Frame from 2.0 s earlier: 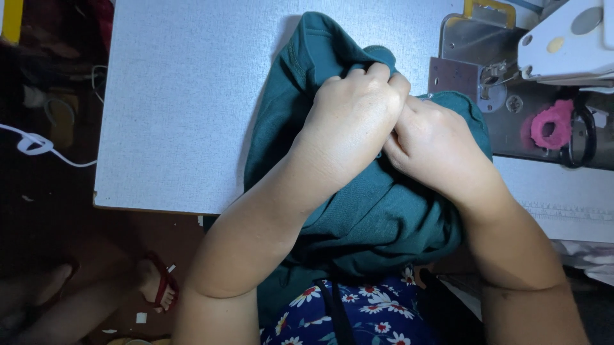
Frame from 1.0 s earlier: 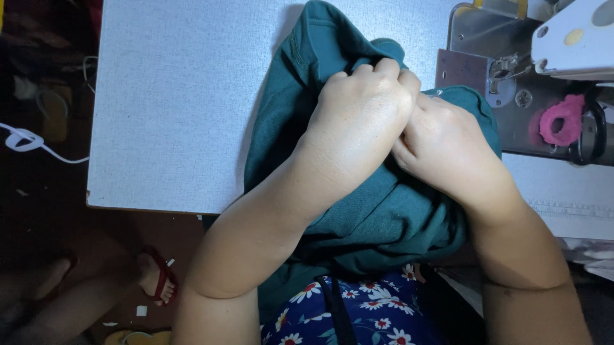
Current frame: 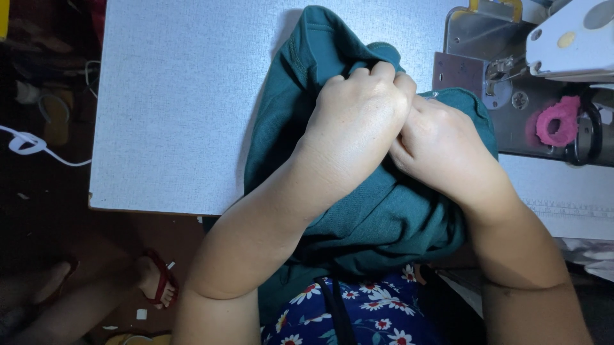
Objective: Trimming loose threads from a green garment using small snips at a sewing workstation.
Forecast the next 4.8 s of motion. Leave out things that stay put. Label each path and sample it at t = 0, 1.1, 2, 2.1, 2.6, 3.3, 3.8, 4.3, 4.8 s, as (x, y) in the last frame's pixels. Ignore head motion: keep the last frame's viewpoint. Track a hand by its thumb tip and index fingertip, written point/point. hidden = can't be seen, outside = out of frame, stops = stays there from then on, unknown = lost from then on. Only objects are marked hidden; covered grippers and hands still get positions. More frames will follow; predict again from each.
dark green garment: (355, 196) (358, 201) (359, 202) (359, 201) (362, 206) (360, 204) (363, 206) stops

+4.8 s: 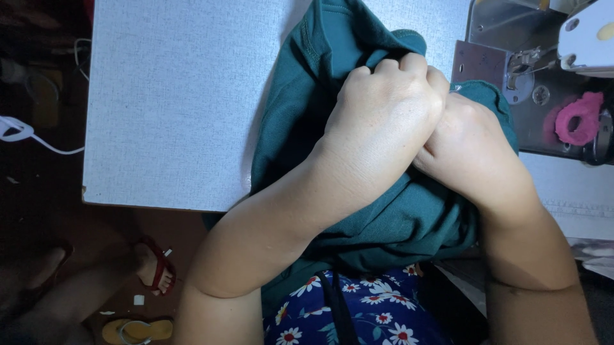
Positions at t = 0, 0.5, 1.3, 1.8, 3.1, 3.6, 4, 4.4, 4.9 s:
dark green garment: (376, 206) (377, 204) (387, 210) (389, 214) (385, 211) (375, 198) (370, 190) (378, 180) (389, 195)
small red-handled thread snips: hidden hidden hidden hidden hidden hidden hidden (411, 118) (415, 106)
left hand: (404, 88)/(415, 94) (403, 87)/(413, 95) (406, 90)/(418, 99) (404, 92)/(420, 99) (403, 90)/(418, 96) (408, 90)/(415, 94) (402, 92)/(415, 95) (401, 94)/(418, 98) (413, 94)/(446, 55)
right hand: (408, 124)/(416, 116) (406, 125)/(415, 114) (408, 127)/(417, 120) (402, 133)/(413, 127) (398, 132)/(413, 132) (402, 123)/(413, 124) (406, 118)/(413, 120) (407, 122)/(419, 119) (410, 117)/(416, 101)

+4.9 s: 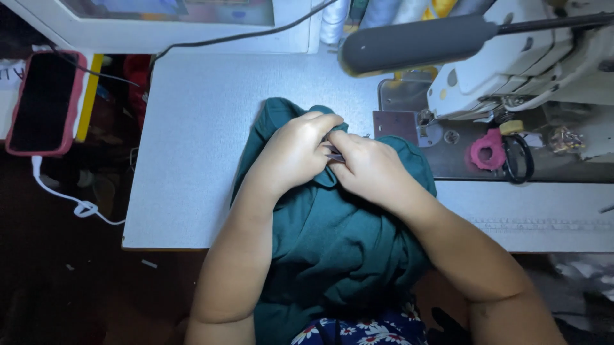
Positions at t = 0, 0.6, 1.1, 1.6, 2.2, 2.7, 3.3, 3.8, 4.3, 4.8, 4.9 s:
small red-handled thread snips: (335, 155) (350, 133) (346, 133) (349, 128) (344, 123) (355, 128) (349, 124) (349, 125) (353, 129) (353, 133) (345, 137)
left hand: (323, 148)/(339, 122) (316, 131)/(323, 102) (318, 122)/(325, 96) (316, 127)/(326, 95) (320, 133)/(333, 96) (312, 128)/(325, 92) (311, 127)/(324, 94) (314, 125)/(325, 95) (306, 118)/(313, 84) (306, 124)/(315, 85) (310, 125)/(317, 83)
right hand: (332, 163)/(336, 153) (340, 134)/(333, 131) (332, 134)/(336, 135) (332, 135)/(335, 116) (336, 130)/(339, 115) (329, 133)/(343, 118) (339, 133)/(346, 110) (341, 133)/(344, 112) (335, 135)/(346, 118) (340, 138)/(346, 116) (341, 145)/(340, 115)

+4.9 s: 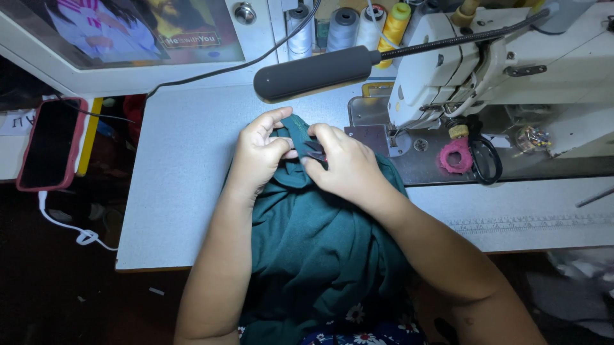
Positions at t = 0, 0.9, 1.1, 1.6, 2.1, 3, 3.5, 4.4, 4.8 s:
small red-handled thread snips: (316, 153) (314, 152) (315, 152) (325, 149) (334, 146) (322, 153) (315, 158) (313, 149) (310, 153)
left hand: (285, 146)/(289, 109) (297, 146)/(292, 112) (297, 144)/(292, 112) (295, 146)/(298, 120) (290, 133)/(291, 129) (299, 141)/(292, 120) (294, 140)/(290, 126) (294, 145)/(292, 133) (295, 146)/(296, 120)
right hand: (312, 161)/(309, 134) (318, 159)/(308, 137) (316, 153)/(308, 145) (309, 147)/(303, 146) (316, 139)/(310, 140) (316, 138)/(318, 120) (299, 171)/(299, 155) (307, 157)/(305, 138) (304, 161)/(302, 138)

